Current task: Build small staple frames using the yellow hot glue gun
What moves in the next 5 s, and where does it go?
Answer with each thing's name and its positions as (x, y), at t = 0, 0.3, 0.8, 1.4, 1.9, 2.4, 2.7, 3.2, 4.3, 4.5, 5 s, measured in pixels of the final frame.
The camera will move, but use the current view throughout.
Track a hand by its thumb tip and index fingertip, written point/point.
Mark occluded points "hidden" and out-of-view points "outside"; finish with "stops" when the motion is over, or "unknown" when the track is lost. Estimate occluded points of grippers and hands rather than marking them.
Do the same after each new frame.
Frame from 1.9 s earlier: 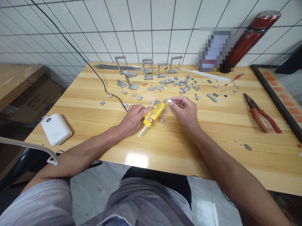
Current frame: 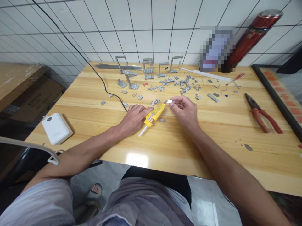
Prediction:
left hand: (143, 115)/(154, 109) (143, 115)/(154, 110) (144, 115)/(154, 109) (147, 117)/(155, 110) (147, 117)/(155, 111) (145, 116)/(155, 108) (146, 116)/(154, 109) stops

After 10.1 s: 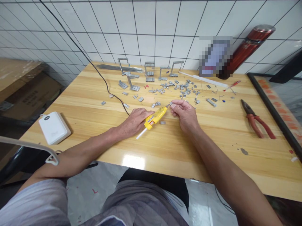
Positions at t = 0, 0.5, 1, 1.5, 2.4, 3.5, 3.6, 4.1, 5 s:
small silver staple strip: (171, 104) (171, 105) (170, 106) (168, 111) (165, 115) (165, 115) (165, 114) (169, 106) (169, 107)
right hand: (169, 106)/(172, 103) (170, 107)/(171, 103) (169, 107)/(169, 105) (170, 111)/(168, 110) (167, 114)/(164, 117) (168, 114)/(166, 116) (168, 113)/(167, 115) (170, 106)/(172, 108) (169, 107)/(171, 110)

